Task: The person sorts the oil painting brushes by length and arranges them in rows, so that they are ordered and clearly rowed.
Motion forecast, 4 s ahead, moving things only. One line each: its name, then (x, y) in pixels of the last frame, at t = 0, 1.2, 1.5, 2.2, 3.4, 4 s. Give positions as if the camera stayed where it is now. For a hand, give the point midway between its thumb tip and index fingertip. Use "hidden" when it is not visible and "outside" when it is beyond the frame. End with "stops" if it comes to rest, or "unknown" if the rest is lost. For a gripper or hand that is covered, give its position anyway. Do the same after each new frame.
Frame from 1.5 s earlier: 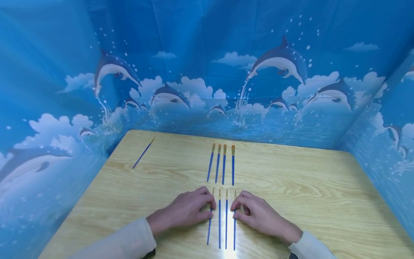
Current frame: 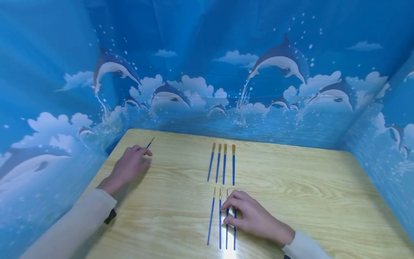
thin blue paintbrush: (146, 149) (144, 150) (144, 151) (144, 151) (147, 158) (149, 162)
left hand: (150, 158) (141, 153) (141, 153) (141, 153) (143, 159) (149, 162)
right hand: (221, 216) (217, 220) (217, 220) (225, 212) (231, 215) (231, 215)

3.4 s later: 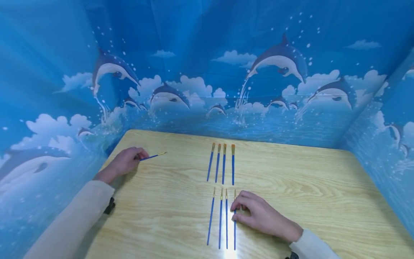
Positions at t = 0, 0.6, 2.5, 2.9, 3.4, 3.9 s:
thin blue paintbrush: (146, 158) (148, 162) (167, 190) (186, 203) (200, 214) (201, 213)
left hand: (142, 159) (148, 162) (173, 183) (192, 196) (204, 210) (207, 210)

